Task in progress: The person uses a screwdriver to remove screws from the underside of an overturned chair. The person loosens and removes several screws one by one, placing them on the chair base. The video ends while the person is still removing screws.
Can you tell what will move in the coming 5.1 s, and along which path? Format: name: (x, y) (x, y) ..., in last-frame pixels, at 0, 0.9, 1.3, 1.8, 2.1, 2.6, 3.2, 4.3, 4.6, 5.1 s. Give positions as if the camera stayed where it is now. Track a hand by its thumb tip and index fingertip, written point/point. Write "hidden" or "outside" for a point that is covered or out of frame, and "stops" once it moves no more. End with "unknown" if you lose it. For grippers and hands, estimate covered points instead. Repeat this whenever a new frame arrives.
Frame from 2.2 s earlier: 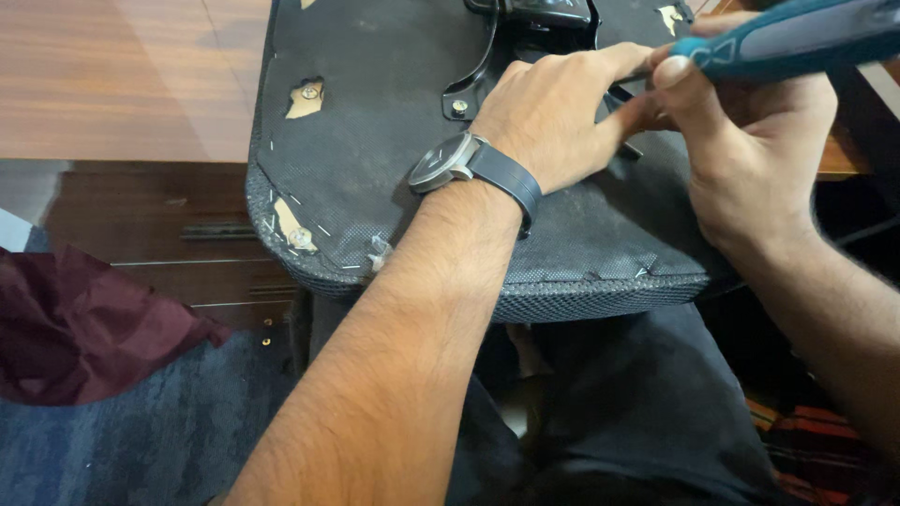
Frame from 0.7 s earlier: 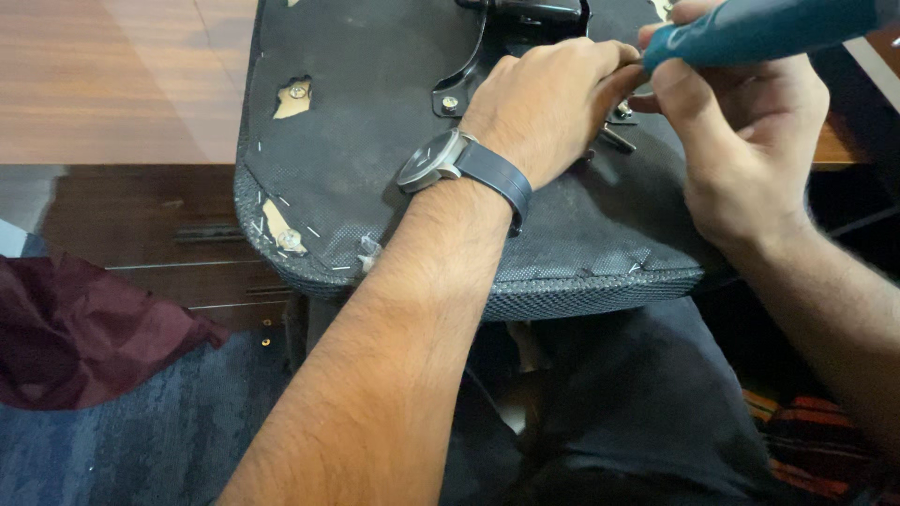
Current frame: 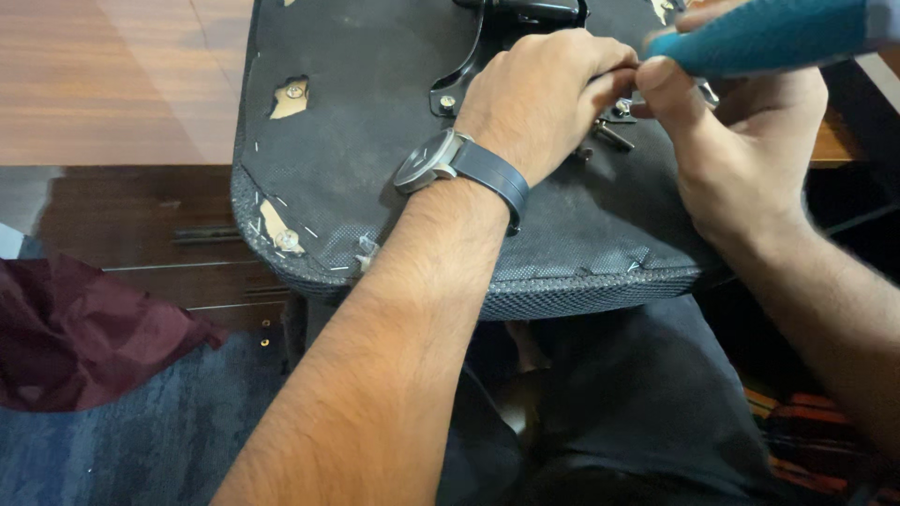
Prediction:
teal and grey screwdriver: (734, 41) (734, 36) (739, 28) (739, 29) (738, 31) (733, 25) (724, 31) (725, 55) (733, 58) (739, 70)
left hand: (637, 71)/(636, 55) (638, 69)/(628, 62) (642, 62)/(635, 59) (641, 66)/(625, 72) (644, 62)/(633, 63) (637, 69)/(627, 61) (625, 82)/(631, 54) (634, 88)/(633, 64) stops
right hand: (664, 81)/(677, 53) (667, 90)/(672, 53) (674, 72)/(676, 48) (675, 76)/(675, 45) (673, 72)/(674, 47) (666, 73)/(669, 55) (656, 83)/(671, 51) (651, 100)/(660, 56) (652, 96)/(665, 54) (663, 109)/(673, 50)

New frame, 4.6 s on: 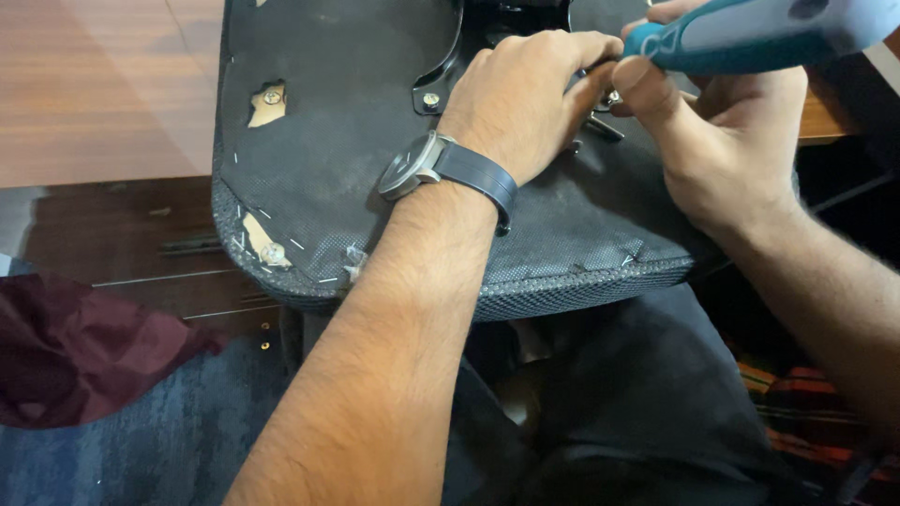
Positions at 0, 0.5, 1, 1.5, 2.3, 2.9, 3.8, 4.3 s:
teal and grey screwdriver: (714, 37) (721, 49) (722, 49) (707, 28) (708, 36) (705, 34) (701, 82) (686, 106)
left hand: (613, 73)/(612, 49) (618, 72)/(615, 54) (617, 75)/(613, 56) (612, 74)/(624, 40) (607, 66)/(609, 62) (619, 69)/(620, 47) (605, 86)/(609, 65) (598, 97)/(576, 29)
right hand: (633, 80)/(644, 35) (644, 93)/(652, 31) (626, 91)/(644, 41) (622, 88)/(648, 34) (623, 64)/(631, 37) (644, 71)/(651, 21) (644, 113)/(671, 20) (601, 115)/(676, 82)

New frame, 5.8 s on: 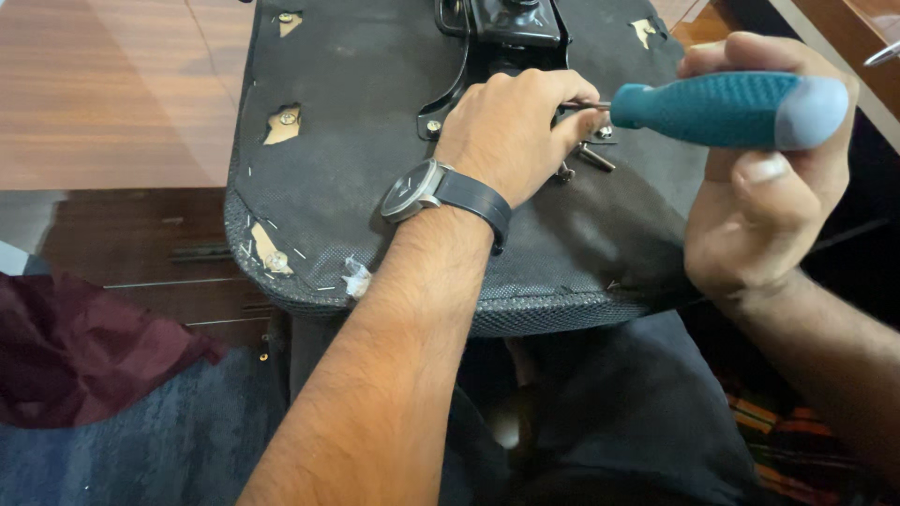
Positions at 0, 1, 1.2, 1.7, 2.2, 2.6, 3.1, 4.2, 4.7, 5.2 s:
teal and grey screwdriver: (689, 108) (683, 88) (681, 93) (672, 87) (680, 111) (675, 135) (684, 121) (672, 127) (683, 133) (681, 117)
right hand: (715, 184)/(800, 77) (671, 141)/(725, 67) (661, 142)/(721, 75) (654, 145)/(727, 78) (632, 148)/(692, 84) (638, 165)/(692, 97) (674, 160)/(719, 78) (637, 161)/(724, 105) (657, 146)/(700, 95) (649, 151)/(694, 111)

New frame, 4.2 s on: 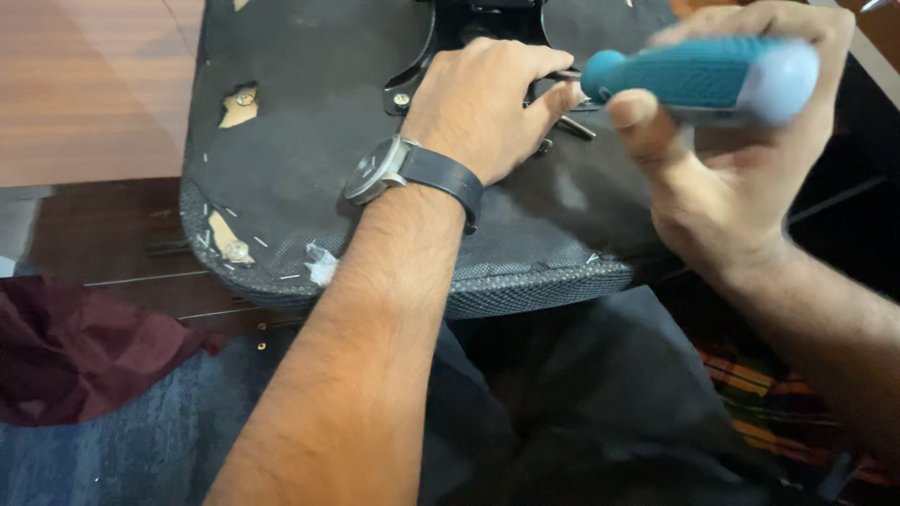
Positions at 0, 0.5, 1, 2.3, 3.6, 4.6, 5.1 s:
teal and grey screwdriver: (661, 77) (673, 84) (671, 66) (679, 54) (661, 50) (668, 70) (672, 61)
left hand: (588, 83)/(578, 50) (590, 81)/(586, 45) (594, 75)/(593, 50) (593, 71)/(592, 56) (592, 70)/(587, 68) (585, 79)/(591, 54) (593, 71)/(601, 52)
right hand: (622, 118)/(719, 50) (644, 100)/(693, 38) (636, 107)/(686, 58) (632, 93)/(638, 58) (643, 96)/(646, 61) (604, 111)/(604, 83) (625, 103)/(620, 94)

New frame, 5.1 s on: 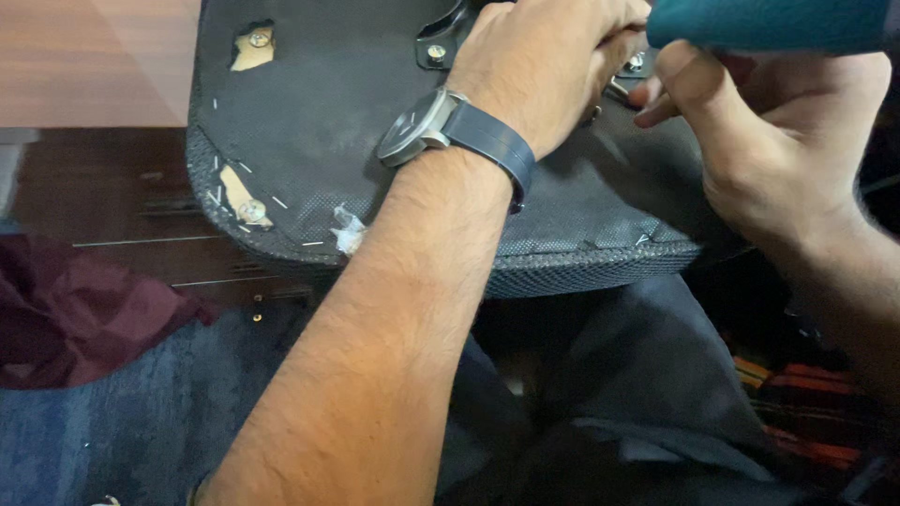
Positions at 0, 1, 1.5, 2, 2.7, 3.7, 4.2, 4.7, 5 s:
teal and grey screwdriver: (738, 21) (730, 35) (729, 40) (740, 55) (741, 10) (694, 67) (716, 35) (736, 34) (749, 33)
left hand: (639, 36)/(647, 16) (625, 46)/(621, 38) (617, 49)/(618, 36) (631, 45)/(644, 16) (641, 28)/(664, 5) (614, 55)/(634, 33) (618, 50)/(624, 33) (615, 38)/(607, 35) (649, 48)/(645, 18)
right hand: (681, 67)/(673, 58) (674, 71)/(679, 60) (666, 76)/(676, 59) (667, 77)/outside (665, 57)/outside (624, 99)/(668, 10) (641, 84)/(645, 63) (700, 59)/(666, 68) (706, 59)/(673, 66)

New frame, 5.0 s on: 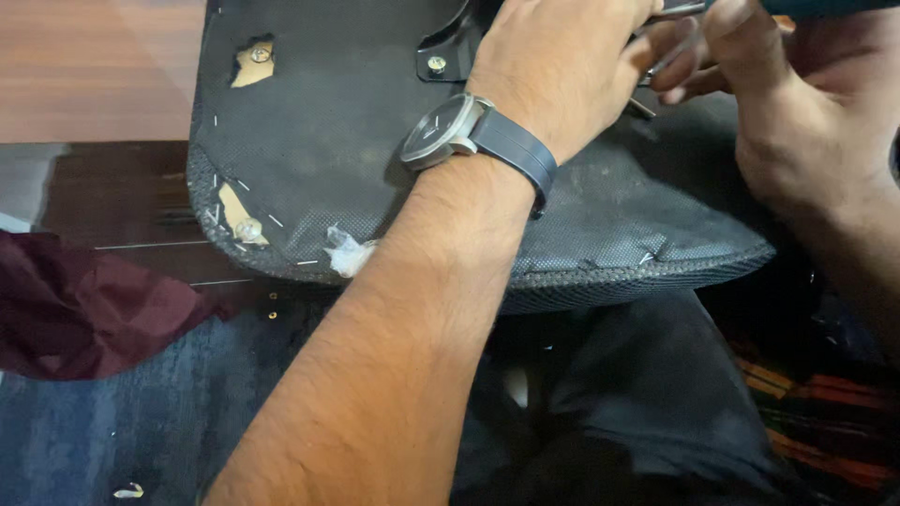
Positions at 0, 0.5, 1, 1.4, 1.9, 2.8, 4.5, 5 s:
left hand: (671, 28)/outside (682, 36)/(671, 1) (668, 32)/(663, 3) (663, 27)/(658, 6) (658, 23)/(654, 15) (666, 22)/(663, 3) (646, 20)/(630, 19) (650, 24)/(633, 17)
right hand: (738, 37)/(700, 46) (718, 29)/(686, 30) unknown

